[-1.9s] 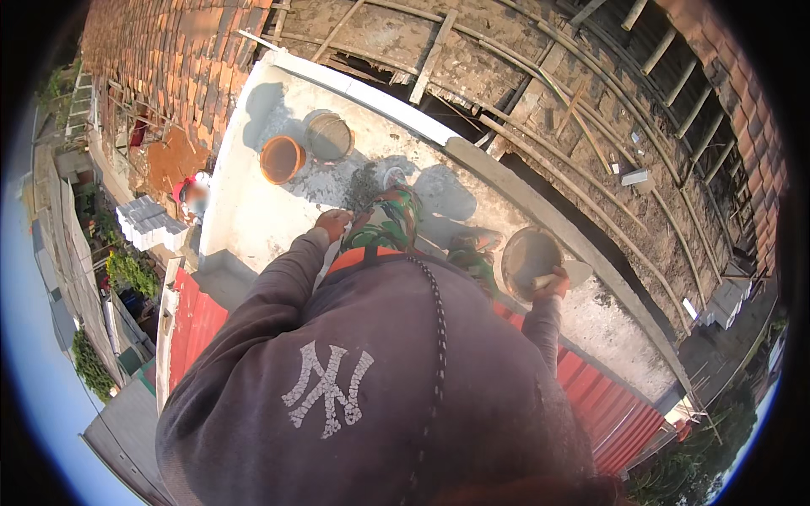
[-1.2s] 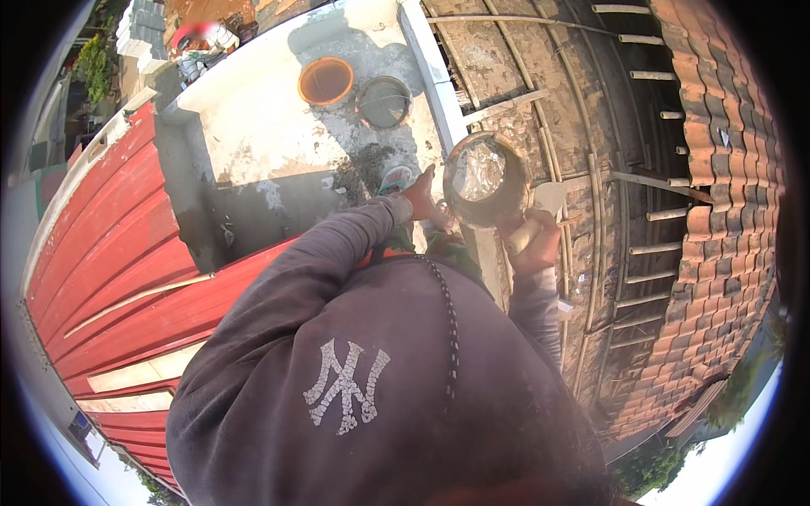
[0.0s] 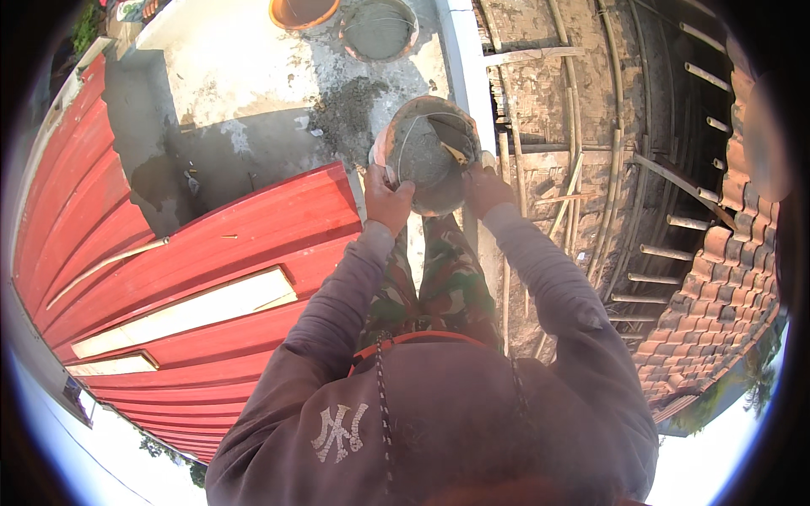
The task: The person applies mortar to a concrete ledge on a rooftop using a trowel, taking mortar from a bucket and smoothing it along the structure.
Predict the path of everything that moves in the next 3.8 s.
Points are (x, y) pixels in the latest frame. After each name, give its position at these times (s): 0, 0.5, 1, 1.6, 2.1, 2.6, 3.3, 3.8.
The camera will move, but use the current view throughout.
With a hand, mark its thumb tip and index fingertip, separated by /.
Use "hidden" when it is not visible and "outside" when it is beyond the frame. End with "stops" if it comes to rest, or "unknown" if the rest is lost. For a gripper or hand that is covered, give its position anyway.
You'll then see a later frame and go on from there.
wooden-handled trowel: (453, 145) (428, 156) (441, 157) (484, 144) (496, 161) (464, 158) (489, 111) (466, 146)
left hand: (407, 183)/(394, 179) (403, 168)/(394, 161) (406, 169)/(397, 163) (410, 171)/(397, 168) (396, 179)/(385, 177) (416, 173)/(404, 170) (413, 159)/(402, 158) (415, 165)/(401, 163)
right hand: (467, 176)/(475, 171) (444, 184)/(450, 179) (446, 184)/(453, 180) (483, 178)/(483, 182) (487, 192)/(495, 191) (475, 192)/(481, 187) (484, 144)/(490, 142) (479, 175)/(486, 172)

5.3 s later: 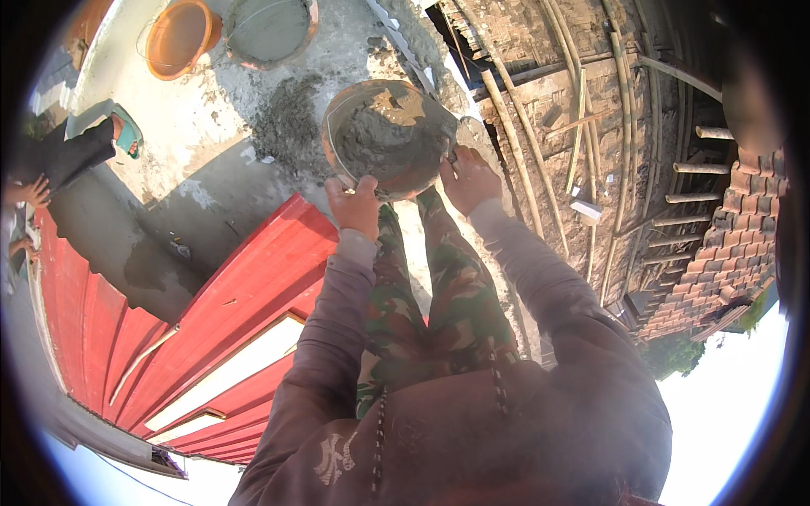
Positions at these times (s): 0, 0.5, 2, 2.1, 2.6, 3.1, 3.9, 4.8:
cement-stained mortar bucket: (386, 139) (390, 154) (386, 156) (391, 156) (397, 147) (383, 159) (363, 116) (304, 108)
wooden-handled trowel: (427, 124) (414, 147) (451, 126) (433, 140) (460, 116) (460, 117) (414, 91) outside
left hand: (371, 178)/(354, 183) (373, 193)/(355, 195) (375, 191)/(358, 195) (384, 192)/(366, 193) (387, 181)/(370, 183) (370, 193)/(354, 194) (353, 160)/(335, 165) (292, 147)/(277, 154)
right hand: (447, 165)/(459, 155) (446, 189)/(454, 187) (475, 164)/(483, 158) (463, 175)/(471, 168) (472, 161)/(476, 165) (471, 163)/(480, 157) (463, 141)/(468, 155) (409, 1)/outside

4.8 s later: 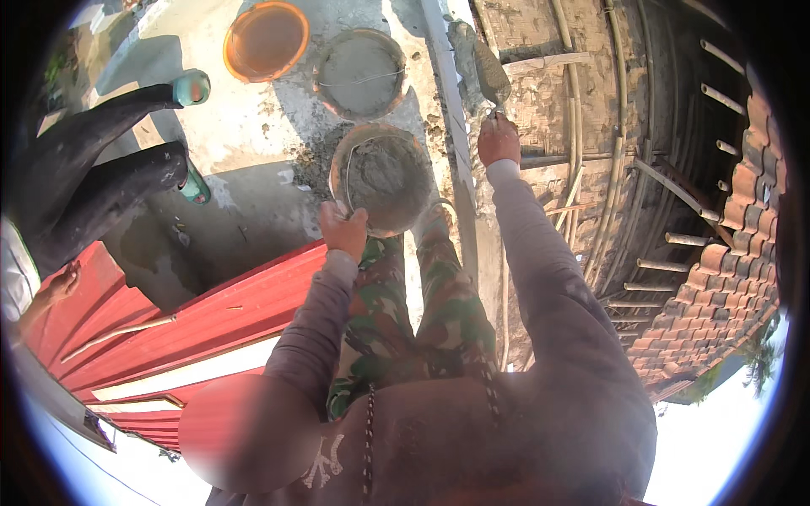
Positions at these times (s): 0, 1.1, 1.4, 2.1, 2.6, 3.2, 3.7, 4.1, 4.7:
cement-stained mortar bucket: (380, 180) (367, 140) (349, 152) (348, 175) (339, 144) (248, 109) (175, 91) (138, 74) hidden
wooden-handled trowel: (491, 78) (445, 97) (471, 12) (462, 7) (440, 61) (449, 64) (446, 54) (438, 164) (437, 97)
left hand: (362, 209)/(346, 210) (347, 187)/(330, 187) (327, 198)/(313, 195) (327, 220)/(313, 220) (306, 201)/(287, 205) (203, 161)/(193, 163) (135, 140)/(128, 142) (98, 131)/(96, 125) unknown
right hand: (487, 119)/(495, 115) (469, 150)/(465, 163) (469, 50)/(480, 48) (474, 37)/(483, 37) (446, 84)/(438, 91) (444, 73)/(437, 84) (434, 72)/(419, 85) (402, 192)/(410, 194) (404, 121)/(403, 126)

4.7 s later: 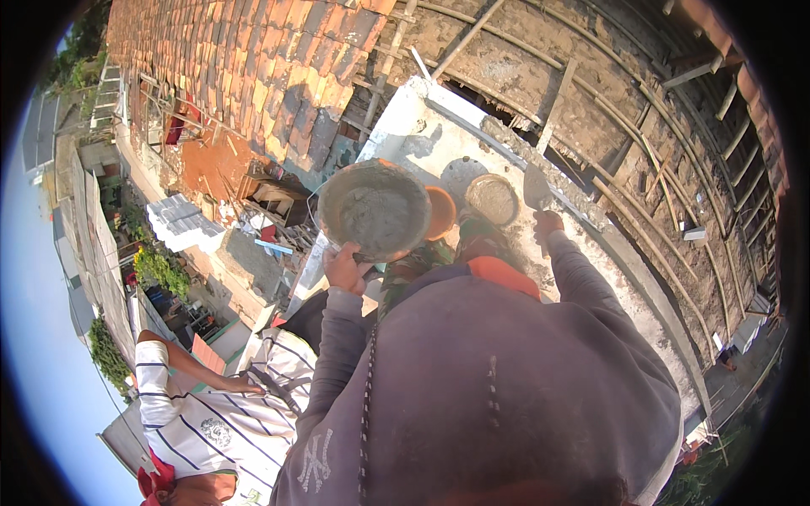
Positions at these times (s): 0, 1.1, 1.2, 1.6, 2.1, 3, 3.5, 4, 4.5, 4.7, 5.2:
cement-stained mortar bucket: (373, 211) (405, 168) (415, 171) (456, 180) (446, 155) (454, 167) (447, 184) (446, 195) (442, 193) (446, 196) (464, 206)
wooden-handled trowel: (538, 192) (425, 168) (426, 176) (462, 195) (455, 242) (430, 277) (428, 299) (523, 203) (512, 244) (498, 277) (475, 318)
orange water bucket: (438, 213) (438, 213) (438, 213) (438, 213) (438, 213) (425, 260) (420, 279) stops
cement-stained mortar bucket: (491, 200) (491, 200) (491, 200) (491, 200) (491, 200) (491, 200) (491, 200) (491, 200) (485, 221) (477, 245) (460, 282)
left hand: (355, 244)/(345, 248) (374, 168)/(369, 159) (384, 168)/(379, 158) (427, 167)/(421, 155) (421, 141)/(422, 130) (433, 152)/(435, 143) (429, 167)/(437, 161) (430, 180)/(439, 178) (430, 179)/(437, 175) (435, 183)/(444, 180) (461, 194)/(469, 185)
right hand: (533, 214)/(534, 216) (423, 210)/(435, 210) (422, 215)/(431, 216) (444, 234)/(450, 239) (427, 232)/(427, 239) (408, 267)/(405, 268) (405, 292)/(405, 293) (493, 213)/(506, 217) (498, 237)/(494, 240) (496, 269)/(491, 269) (473, 306)/(470, 306)

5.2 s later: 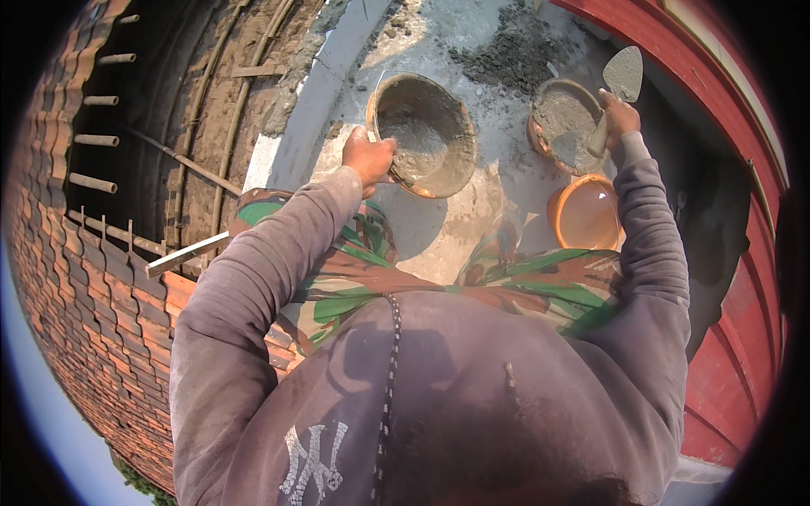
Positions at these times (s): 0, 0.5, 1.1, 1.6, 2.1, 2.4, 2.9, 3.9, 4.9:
cement-stained mortar bucket: (421, 135) (439, 141) (433, 134) (436, 139) (424, 131) (411, 125) (406, 137) (422, 111) (245, 56)
wooden-handled trowel: (619, 83) (455, 135) (436, 137) (451, 133) (429, 133) (427, 121) outside (470, 91) outside
left hand: (395, 145)/(380, 136) (419, 144)/(406, 125) (409, 129)/(396, 118) (412, 132)/(401, 119) (393, 126)/(382, 117) (378, 138)/(371, 127) (374, 155)/(380, 155) (400, 121)/(393, 105) (226, 90)/(231, 83)
right hand: (601, 91)/(601, 99) (481, 136)/(483, 134) (456, 160)/(466, 158) (476, 136)/(485, 135) (455, 181)/(450, 169) (441, 164)/(446, 160) outside (503, 117)/(513, 114) (422, 9)/(399, 16)

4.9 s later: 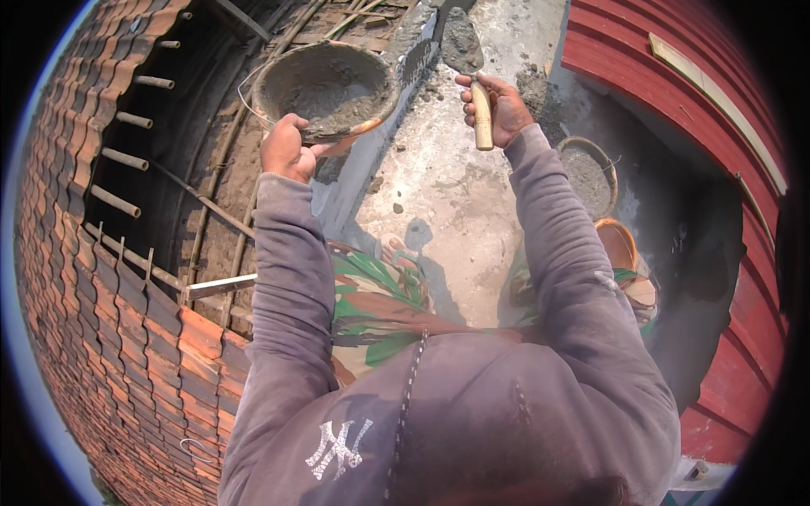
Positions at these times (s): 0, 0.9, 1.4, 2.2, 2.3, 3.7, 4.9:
cement-stained mortar bucket: (324, 95) (315, 93) (440, 117) (318, 108) (314, 109) (396, 104) (351, 98)
wooden-handled trowel: (466, 56) (459, 53) (457, 156) (543, 31) (554, 28) (420, 112) (438, 44)
left hand: (303, 123)/(305, 118) (303, 123)/(293, 114) (411, 128)/(402, 95) (291, 139)/(287, 133) (287, 142)/(283, 136) (368, 120)/(355, 95) (325, 123)/(316, 106)
right hand: (481, 77)/(460, 81) (461, 104)/(457, 106) (484, 152)/(492, 168) (530, 45)/(520, 47) (532, 42)/(525, 43) (459, 130)/(454, 147) (456, 88)/(453, 88)

